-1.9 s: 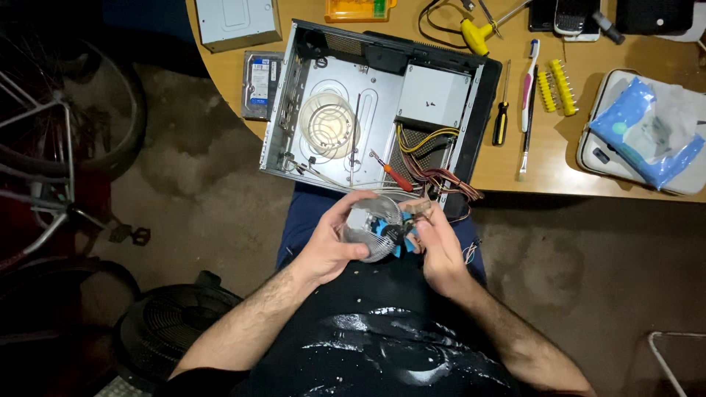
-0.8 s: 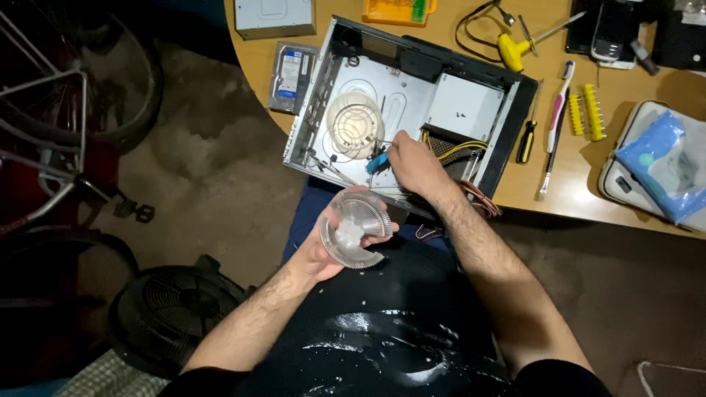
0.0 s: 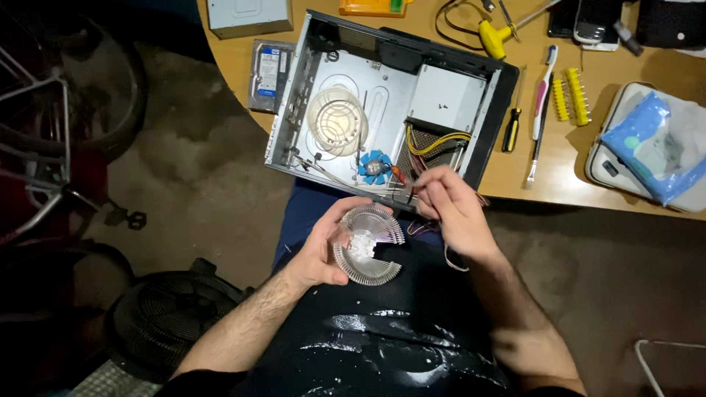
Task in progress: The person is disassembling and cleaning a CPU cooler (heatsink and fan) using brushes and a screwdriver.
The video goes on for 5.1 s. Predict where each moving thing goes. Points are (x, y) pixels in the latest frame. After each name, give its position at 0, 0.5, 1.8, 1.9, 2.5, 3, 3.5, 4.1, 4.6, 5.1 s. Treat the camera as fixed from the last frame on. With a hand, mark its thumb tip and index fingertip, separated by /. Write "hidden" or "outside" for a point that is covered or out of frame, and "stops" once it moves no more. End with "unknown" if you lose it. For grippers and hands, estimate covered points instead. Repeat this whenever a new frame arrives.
round aluminium heatsink: (367, 245) (376, 251) (376, 253) (379, 254) (382, 256) (381, 257) (379, 259) (372, 265) (378, 268) (385, 266)
metal heatsink retention clip: (417, 194) (419, 216) (410, 269) (402, 260) (375, 255) (379, 258) (380, 256) (376, 261) (388, 271) (390, 259)
left hand: (347, 290)/(372, 198) (358, 295)/(381, 205) (360, 298)/(377, 207) (361, 298)/(380, 209) (366, 300)/(384, 209) (361, 304)/(381, 209) (353, 304)/(379, 212) (338, 308)/(377, 221) (350, 311)/(381, 222) (360, 312)/(386, 220)
right hand: (436, 182)/(417, 184) (431, 225)/(427, 219) (432, 270)/(423, 264) (433, 266)/(420, 264) (410, 274)/(393, 259) (423, 268)/(396, 274) (421, 279)/(401, 271) (392, 275)/(394, 261) (409, 292)/(408, 280) (422, 281)/(416, 275)

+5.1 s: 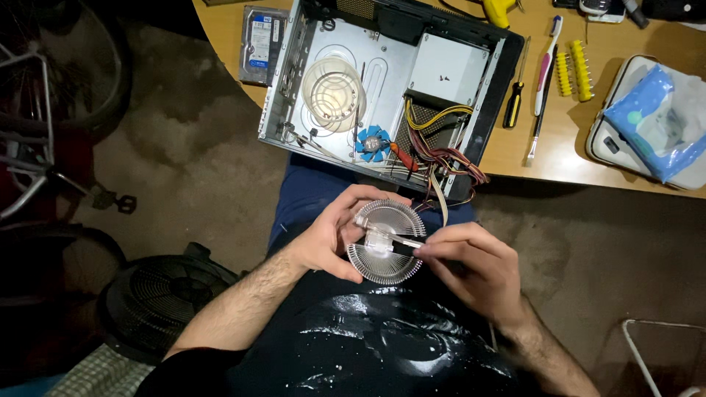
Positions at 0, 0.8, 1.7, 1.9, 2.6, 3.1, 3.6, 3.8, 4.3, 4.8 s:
left hand: (360, 287)/(386, 195) (361, 287)/(383, 195) (364, 285)/(379, 196) (363, 286)/(378, 195) (372, 292)/(376, 205) (383, 282)/(383, 210) (387, 283)/(386, 212) stops
right hand: (422, 257)/(417, 250) (430, 251)/(418, 247) (423, 245)/(413, 238) (427, 251)/(413, 244) (415, 243)/(433, 237) (399, 233)/(418, 216) (407, 230)/(412, 222) (408, 235)/(418, 210) (406, 238)/(415, 205) (402, 243)/(419, 201)

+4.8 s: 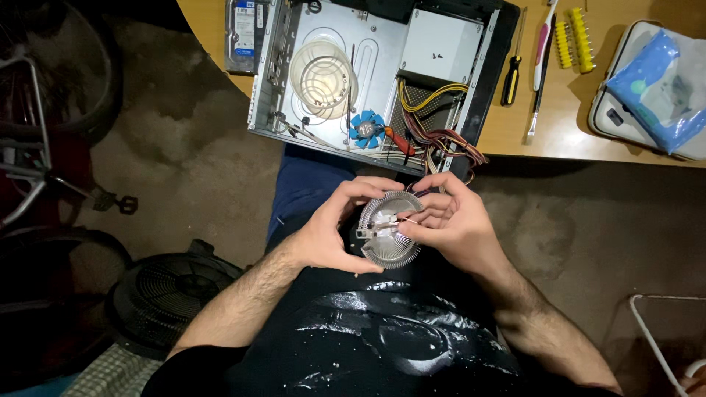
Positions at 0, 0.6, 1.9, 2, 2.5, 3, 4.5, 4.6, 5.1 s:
left hand: (387, 271)/(383, 199) (378, 275)/(384, 201) (367, 230)/(382, 198) (369, 230)/(383, 199) (375, 230)/(389, 198) (377, 232)/(393, 198) (373, 226)/(391, 195) (375, 227)/(390, 195) (387, 283)/(395, 184)
right hand: (399, 232)/(416, 188) (402, 232)/(412, 199) (418, 233)/(412, 203) (418, 233)/(413, 199) (420, 239)/(438, 203) (429, 241)/(451, 210) (411, 235)/(415, 213) (410, 235)/(414, 208) (399, 267)/(410, 189)

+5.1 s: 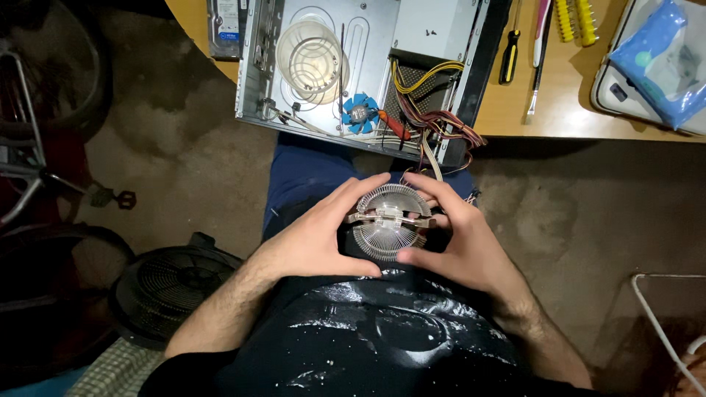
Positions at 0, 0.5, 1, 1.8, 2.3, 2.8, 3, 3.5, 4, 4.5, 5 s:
round aluminium heatsink: (390, 223) (387, 220) (380, 231) (355, 213) (351, 212) (350, 213) (356, 215) (360, 226) (362, 237) (364, 243) (375, 230)
blue cooler fan: (360, 112) (360, 112) (360, 112) (360, 112) (355, 117) (371, 95) (402, 99) (428, 114) (423, 159) (442, 209) (424, 232)
metal heatsink retention clip: (389, 217) (385, 218) (378, 226) (356, 207) (352, 206) (351, 207) (357, 210) (362, 221) (363, 232) (365, 238) (366, 227)
left hand: (383, 274)/(389, 171) (375, 272)/(383, 172) (374, 279)/(377, 176) (356, 267)/(355, 165) (350, 266)/(351, 164) (350, 269)/(351, 165) (352, 271)/(354, 166) (357, 282)/(361, 176) (357, 293)/(363, 187) (360, 299)/(368, 191) (375, 285)/(374, 177)
right hand: (395, 257)/(404, 176) (387, 275)/(399, 170) (381, 285)/(390, 181) (379, 112)/(368, 99) (366, 129)/(355, 105) (360, 114)/(373, 80) (382, 122)/(392, 63) (452, 105)/(431, 97) (460, 149)/(425, 124) (439, 260)/(439, 168) (414, 267)/(425, 193)

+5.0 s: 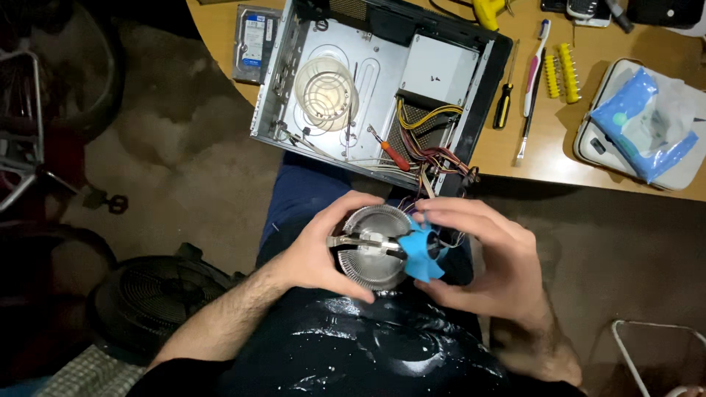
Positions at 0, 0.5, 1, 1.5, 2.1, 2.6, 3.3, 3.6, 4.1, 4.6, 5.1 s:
round aluminium heatsink: (375, 247) (382, 242) (380, 245) (380, 237) stops
blue cooler fan: (421, 251) (395, 242) (394, 241) (386, 231) (384, 228) (387, 231) (391, 234) (392, 234) (395, 233) stops
metal heatsink retention clip: (367, 244) (354, 238) (350, 241) (344, 234) (350, 220) (347, 232) (359, 237) (361, 237) (364, 235) (360, 231) (360, 231)
left hand: (371, 300)/(378, 199) (390, 296)/(386, 190) (388, 298)/(382, 191) (388, 291)/(377, 185) (388, 281)/(386, 191) (396, 284)/(381, 183) stops
right hand: (410, 284)/(426, 216) (390, 267)/(392, 220) (391, 277)/(391, 225) (398, 301)/(391, 220) (383, 261)/(387, 216) (399, 251)/(394, 219) (398, 249)/(390, 219) (400, 249)/(392, 219) (400, 244)/(394, 214) (404, 243)/(398, 216) (407, 244)/(400, 216)

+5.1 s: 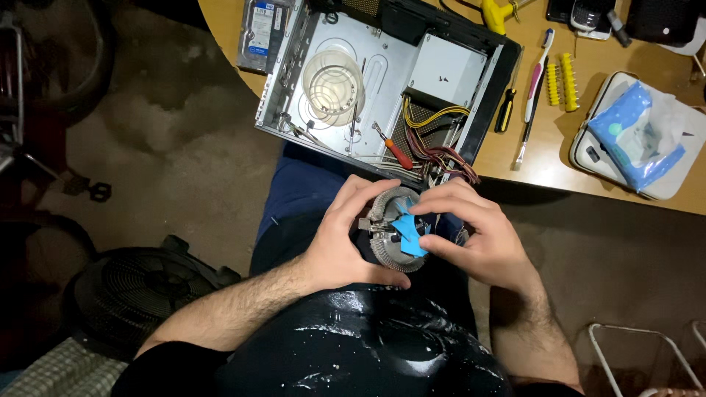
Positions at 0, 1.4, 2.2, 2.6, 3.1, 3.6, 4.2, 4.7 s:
blue cooler fan: (411, 228) (406, 228) (405, 227) (403, 228) (401, 228) (399, 231) (397, 218) (393, 213)
metal heatsink retention clip: (374, 225) (372, 228) (370, 227) (368, 225) (368, 221) (366, 220) (364, 208) (420, 232)
left hand: (414, 279)/(398, 175) (409, 280)/(395, 174) (410, 279)/(393, 174) (411, 279)/(394, 174) (411, 277)/(398, 173) (406, 281)/(396, 178) (374, 234)/(400, 191) (356, 197)/(400, 203)
right hand: (418, 240)/(412, 212) (409, 238)/(406, 210) (410, 238)/(405, 209) (408, 238)/(404, 210) (405, 240)/(401, 210) (403, 240)/(397, 216) (389, 251)/(390, 205) (401, 241)/(392, 209)

